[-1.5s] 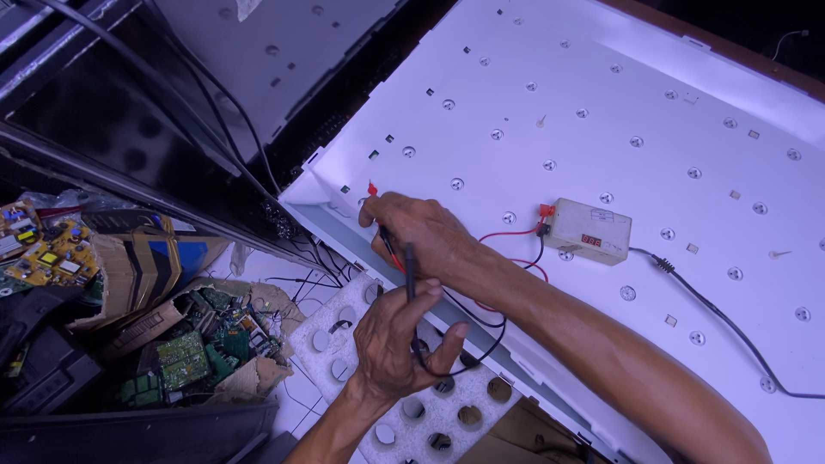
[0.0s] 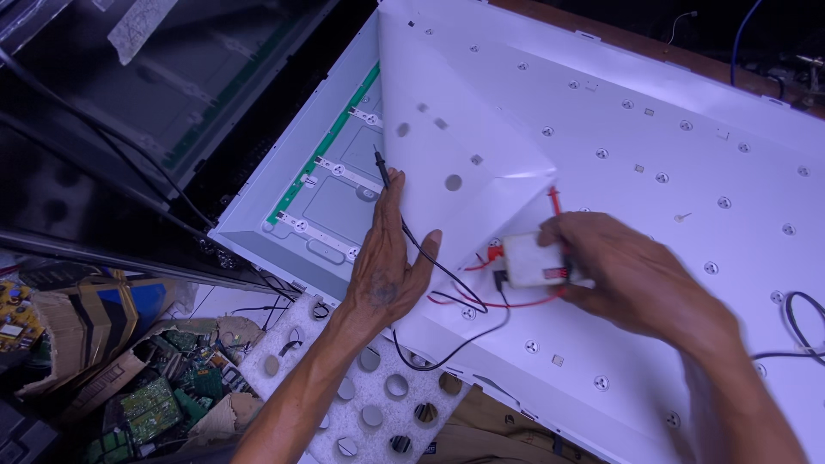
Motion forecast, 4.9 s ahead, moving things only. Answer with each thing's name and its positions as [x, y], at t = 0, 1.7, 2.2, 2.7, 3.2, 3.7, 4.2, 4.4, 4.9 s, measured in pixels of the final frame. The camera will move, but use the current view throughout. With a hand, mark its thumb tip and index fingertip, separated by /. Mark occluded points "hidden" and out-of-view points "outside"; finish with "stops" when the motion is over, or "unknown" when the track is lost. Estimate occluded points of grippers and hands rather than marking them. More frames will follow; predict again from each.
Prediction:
beige LED tester box: [536, 259] [477, 209] stops
red test probe: [558, 217] [496, 265] [430, 236] [384, 215] [349, 199] [337, 202] [328, 197] [319, 195] [307, 203]
black test probe: [388, 184] [302, 214] [316, 217] [337, 230] [300, 237] [298, 243] [295, 241] [289, 244] [276, 242]
white reflector sheet: [612, 206] [597, 198] stops
left hand: [435, 235]/[399, 176] [334, 238]/[334, 220] [338, 237]/[341, 224] [356, 256]/[364, 248] [304, 243]/[295, 223] [306, 249]/[298, 228] [304, 244]/[294, 226] [295, 245]/[289, 229] [281, 241]/[278, 230]
right hand: [569, 294]/[546, 249] [478, 308]/[472, 309] unknown

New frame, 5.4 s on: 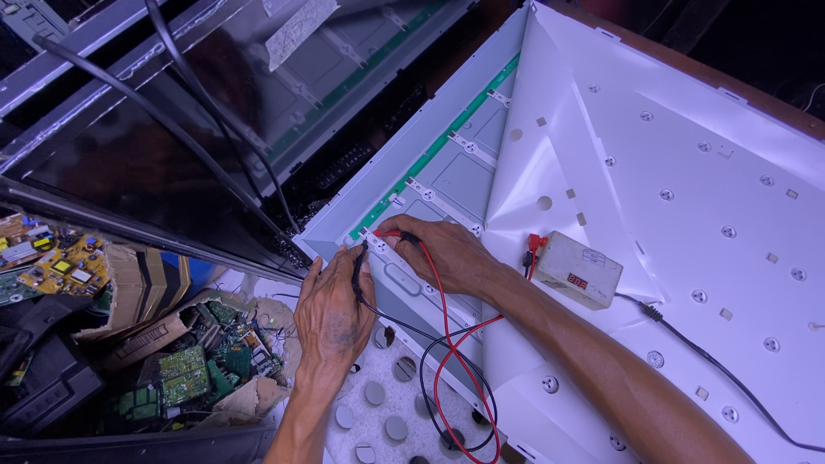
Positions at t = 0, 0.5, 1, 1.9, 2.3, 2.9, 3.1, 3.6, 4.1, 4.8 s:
red test probe: [398, 235] [398, 235] [398, 240] [396, 267] [403, 277] [373, 288] [348, 275] [347, 271] [354, 269] [354, 266]
black test probe: [358, 264] [359, 264] [356, 257] [370, 272] [382, 282] [408, 245] [427, 223] [412, 241] [403, 245] [402, 244]
left hand: [365, 264]/[361, 252] [366, 264]/[362, 252] [363, 258]/[360, 243] [382, 269]/[380, 228] [360, 307]/[393, 237] [375, 296]/[384, 250] [356, 278]/[362, 247] [357, 269]/[358, 247] stops
right hand: [394, 236]/[382, 235] [392, 237]/[381, 234] [393, 241]/[382, 240] [396, 261]/[380, 250] [408, 267]/[392, 261] [423, 243]/[417, 235] [424, 226]/[418, 217] [406, 241]/[395, 239] [397, 243]/[384, 240] [395, 245]/[383, 238]

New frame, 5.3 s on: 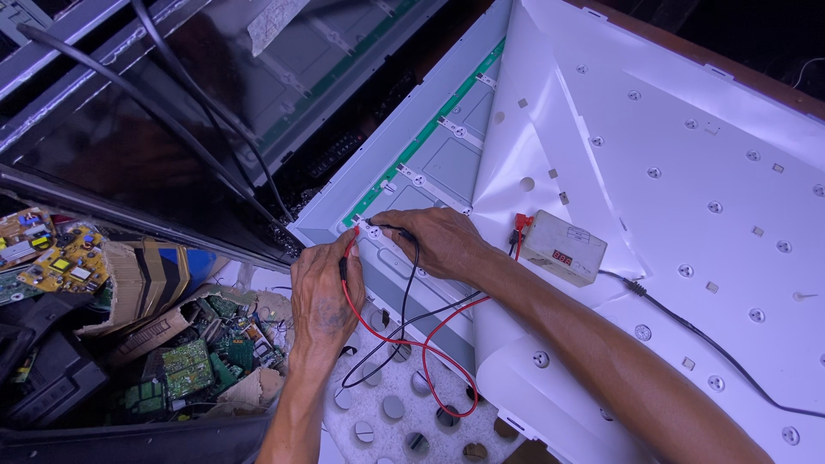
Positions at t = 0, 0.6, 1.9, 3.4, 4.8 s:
black test probe: [392, 228] [392, 229] [520, 194] [531, 186] [551, 176]
right hand: [388, 229]/[377, 223] [388, 229]/[378, 223] [499, 277]/[507, 219] [509, 258]/[519, 219] [550, 200]/[537, 200]

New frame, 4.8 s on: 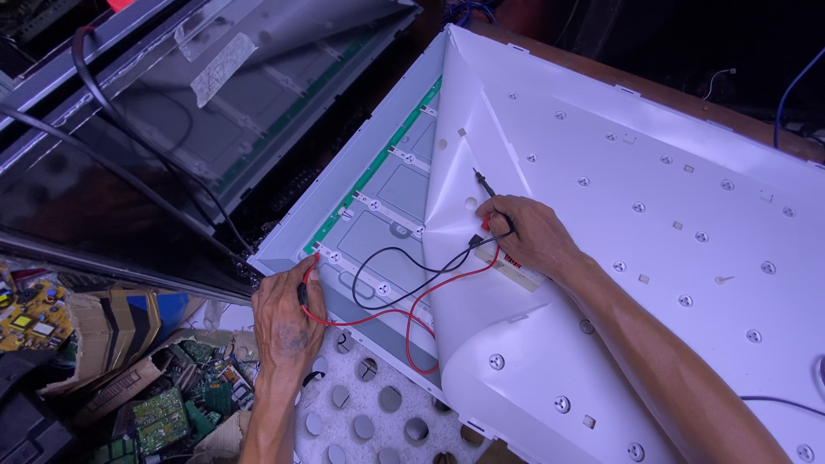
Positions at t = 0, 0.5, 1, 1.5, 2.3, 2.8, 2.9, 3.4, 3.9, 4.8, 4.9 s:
beige LED tester box: [516, 262] [510, 256] [550, 272] [524, 260] [519, 257] [524, 260] [524, 263] [518, 262] stops
red test probe: [305, 278] [314, 284] [467, 356] [531, 429] [526, 415] [512, 419] [505, 420] [493, 401] [490, 407] [472, 391] [469, 394]
black test probe: [490, 193] [470, 211] [592, 241] [522, 194] [479, 212] [485, 211] [489, 213] [479, 225] stops
left hand: [313, 274]/[316, 260] [324, 281]/[323, 259] [481, 343]/[500, 315] [544, 421]/[568, 398] [539, 411]/[562, 387] [525, 412]/[546, 389] [520, 412]/[540, 388] [505, 400]/[524, 375] [500, 405]/[520, 380] [483, 388]/[500, 363] [480, 390]/[497, 365]
right hand: [491, 215]/[481, 216] [471, 251]/[470, 231] [587, 286]/[569, 260] [515, 231]/[506, 205] [471, 259]/[484, 249] [482, 278]/[476, 228] [488, 287]/[480, 236] [487, 301]/[480, 253] [491, 300]/[477, 239] [487, 298]/[479, 252] [487, 298]/[478, 252]

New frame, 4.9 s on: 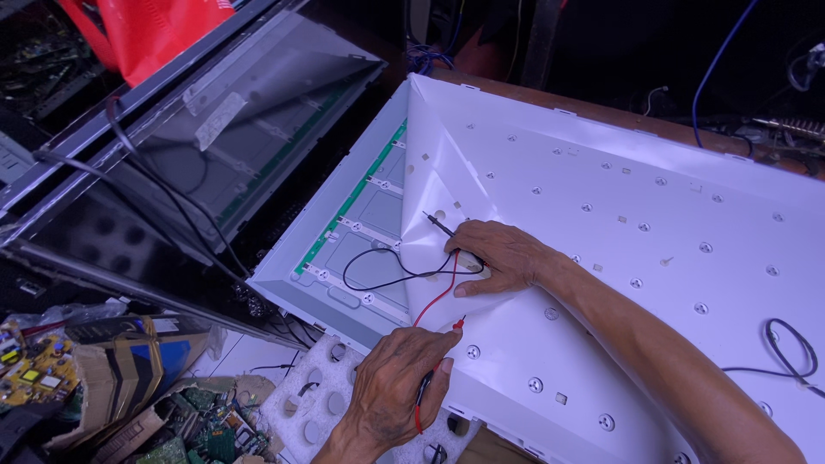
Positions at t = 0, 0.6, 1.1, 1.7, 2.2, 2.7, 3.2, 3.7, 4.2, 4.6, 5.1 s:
red test probe: [434, 362] [385, 351] [304, 308] [296, 296] [296, 293] [296, 295] [296, 293] [303, 286] [512, 316] [704, 425] [660, 426]
black test probe: [443, 228] [462, 218] [389, 209] [337, 252] [333, 255] [332, 258] [335, 258] [333, 260] [593, 294] outside outside
left hand: [445, 358]/[457, 335] [396, 343]/[404, 319] [312, 306]/[316, 280] [302, 292]/[300, 276] [304, 292]/[304, 276] [301, 291]/[302, 277] [303, 289]/[303, 276] [308, 284]/[305, 266] [516, 319]/[532, 295] [727, 423]/[760, 402] [662, 434]/[686, 414]
right hand: [456, 292]/[447, 254] [467, 281]/[440, 244] [380, 212]/[363, 203] [328, 254]/[321, 252] [325, 255]/[317, 256] [325, 257]/[317, 259] [330, 263]/[320, 260] [331, 259]/[317, 258] [579, 299]/[568, 274] outside/[817, 416] outside/[778, 461]

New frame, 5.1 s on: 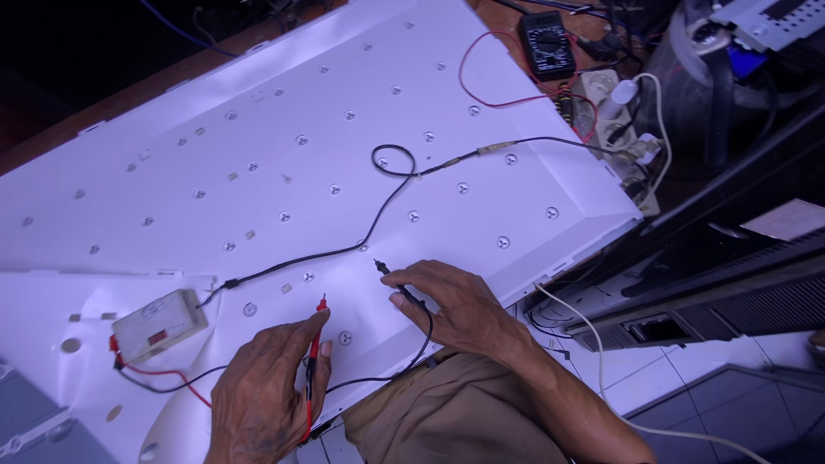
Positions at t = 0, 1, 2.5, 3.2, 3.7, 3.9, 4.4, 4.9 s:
beige LED tester box: [160, 326] [160, 326] [160, 326] [160, 326] [160, 326] [160, 326] [160, 326] [178, 316]
red test probe: [314, 345] [166, 463] outside outside outside outside outside [149, 323]
black test probe: [400, 285] [192, 298] outside outside outside outside [29, 336] [442, 238]
left hand: [322, 348]/[323, 317] [175, 450]/[179, 415] outside outside outside outside outside/[3, 459] [194, 351]/[160, 293]
right hand: [395, 300]/[385, 283] [172, 299]/[182, 309] outside outside outside outside [29, 353]/outside [441, 255]/[431, 230]

